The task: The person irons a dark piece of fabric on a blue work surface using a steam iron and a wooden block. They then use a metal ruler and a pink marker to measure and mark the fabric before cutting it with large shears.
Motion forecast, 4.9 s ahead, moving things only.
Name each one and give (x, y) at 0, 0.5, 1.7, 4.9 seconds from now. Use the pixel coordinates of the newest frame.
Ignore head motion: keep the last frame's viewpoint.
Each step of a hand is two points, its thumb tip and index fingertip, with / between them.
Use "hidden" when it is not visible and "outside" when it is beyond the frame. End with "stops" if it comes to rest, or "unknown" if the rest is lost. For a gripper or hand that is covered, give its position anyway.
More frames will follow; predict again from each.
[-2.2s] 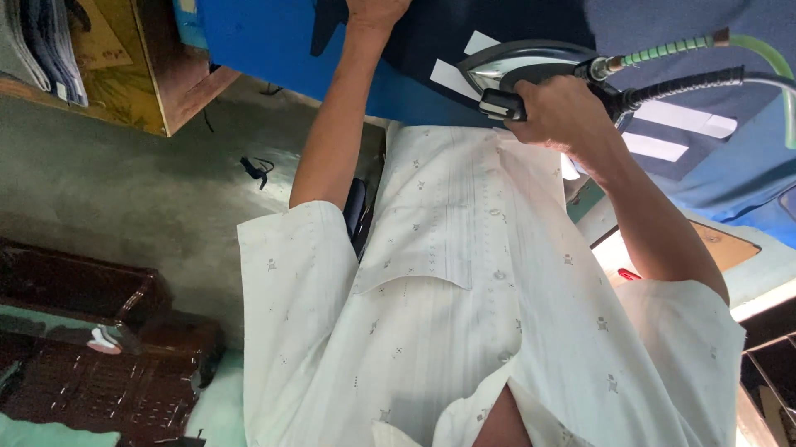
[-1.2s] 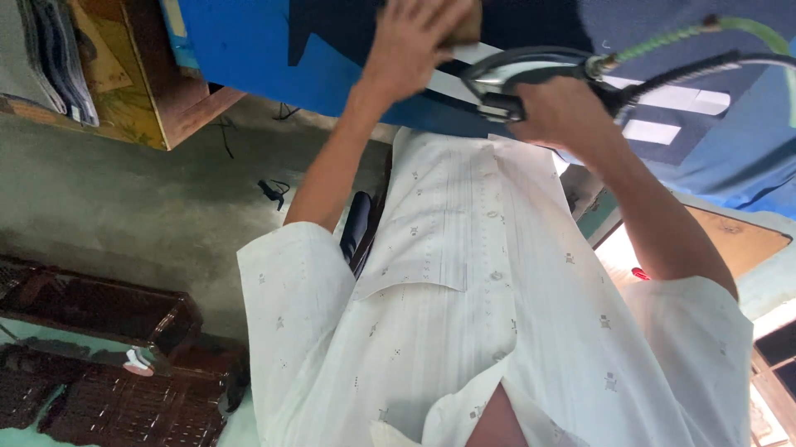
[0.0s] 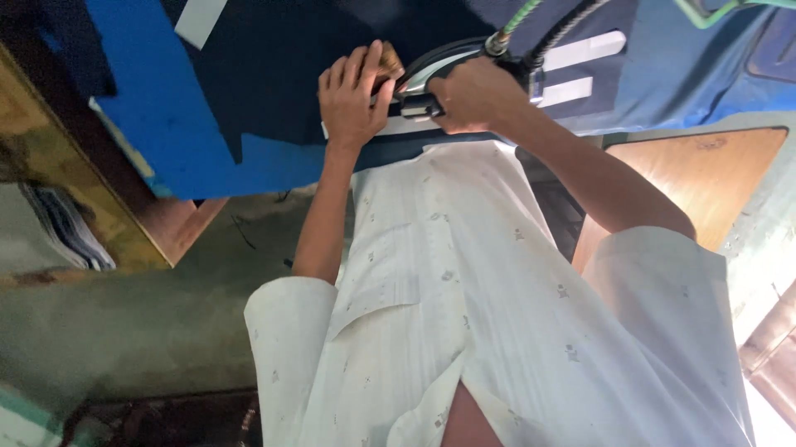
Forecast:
steam iron: (466, 77) (461, 74) (460, 81) (437, 70)
right hand: (434, 116)/(450, 95) (431, 115)/(434, 93) (433, 113)/(448, 99) (431, 112)/(446, 95)

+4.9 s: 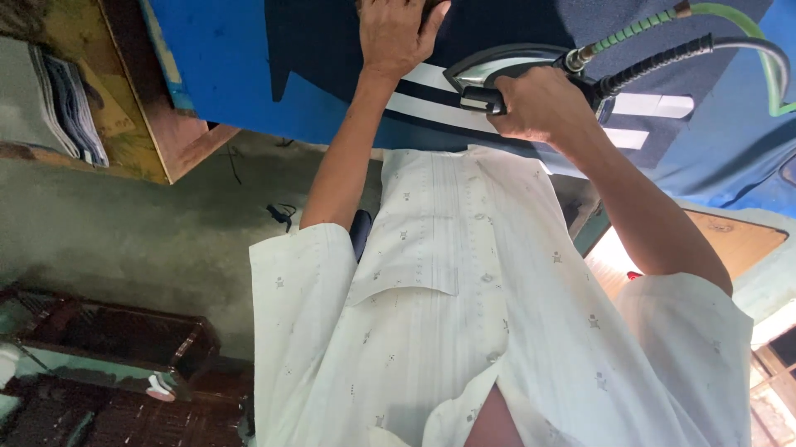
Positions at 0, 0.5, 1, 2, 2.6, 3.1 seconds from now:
steam iron: (520, 77) (537, 83) (603, 82) (609, 100) stops
wooden block: hidden hidden (488, 93) (522, 67) (538, 65) (541, 65)
right hand: (498, 117)/(518, 105) (512, 117)/(528, 107) (574, 104)/(596, 97) (571, 126)/(592, 121) (573, 128)/(591, 123) (567, 127)/(589, 115)

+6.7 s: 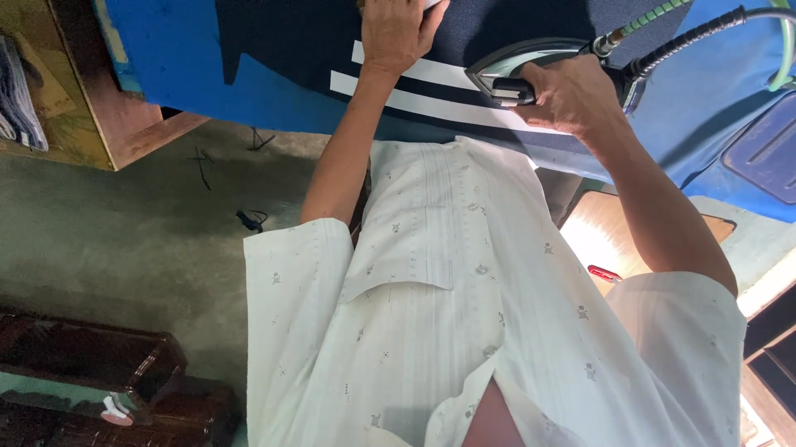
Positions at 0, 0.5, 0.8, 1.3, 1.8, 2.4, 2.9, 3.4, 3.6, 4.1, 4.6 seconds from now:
steam iron: (547, 72) (545, 70) (547, 69) (547, 67) (547, 66) (543, 68) (548, 62) (549, 60) (544, 69) (548, 58) (556, 54)
right hand: (520, 96)/(539, 89) (519, 96)/(535, 83) (514, 93)/(527, 80) (525, 94)/(539, 85) (522, 94)/(541, 84) (512, 100)/(533, 85) (518, 90)/(531, 73) (517, 86)/(531, 69) (512, 104)/(532, 88) (511, 95)/(536, 74) (514, 77)/(532, 56)

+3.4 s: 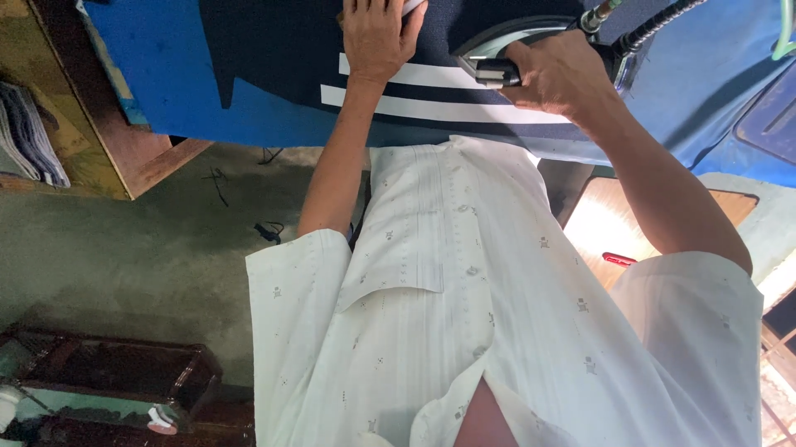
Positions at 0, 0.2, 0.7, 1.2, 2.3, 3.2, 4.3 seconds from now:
steam iron: (535, 52) (531, 62) (534, 50) (542, 45) (593, 153) (580, 133) (573, 134)
wooden block: (381, 11) (382, 11) (386, 8) (391, 6) (514, 70) outside outside
right hand: (505, 81)/(517, 63) (502, 100)/(521, 82) (500, 91)/(524, 67) (500, 73)/(517, 49) (600, 140)/(602, 146) (561, 116)/(558, 141) (555, 116)/(549, 143)

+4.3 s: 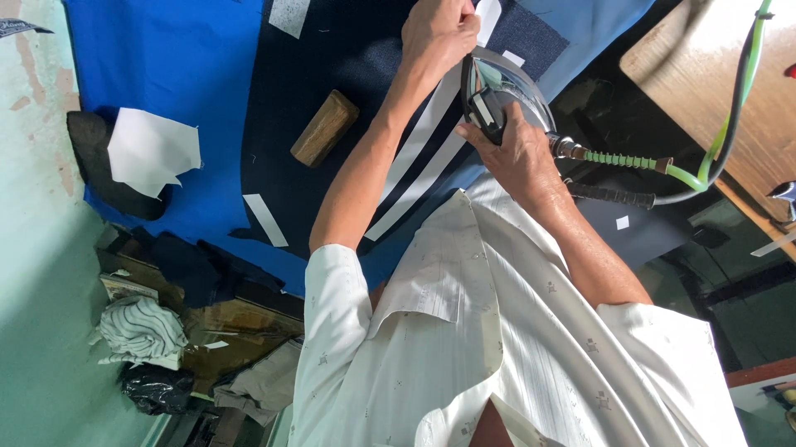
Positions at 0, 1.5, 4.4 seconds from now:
steam iron: (502, 104) (504, 97) (476, 14)
wooden block: (325, 128) (325, 128) (400, 67)
left hand: (468, 20)/(460, 36) (466, 21)/(452, 29) (393, 77)/(382, 61)
right hand: (461, 128)/(498, 127) (463, 117)/(496, 114) (515, 42)/outside

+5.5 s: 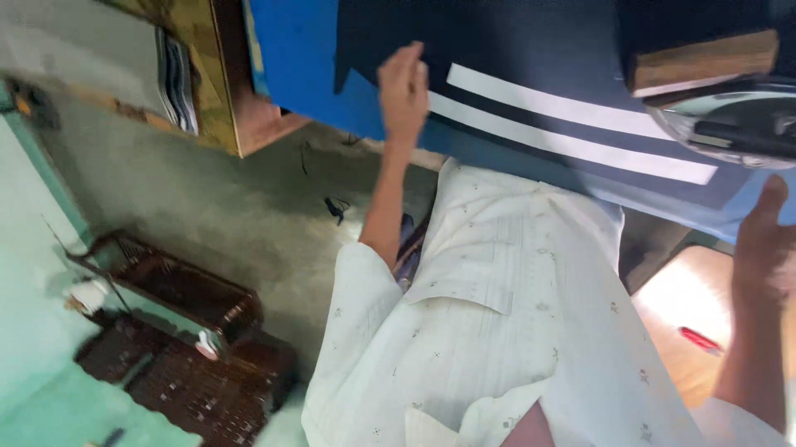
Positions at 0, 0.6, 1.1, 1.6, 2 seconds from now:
left hand: (422, 69)/(419, 46) outside outside (455, 119)/(467, 106) (561, 231)/(579, 228)
right hand: (777, 179)/(779, 229) (423, 188)/(435, 188) (435, 160)/(446, 161) (525, 297)/(521, 296) (543, 373)/(537, 379)

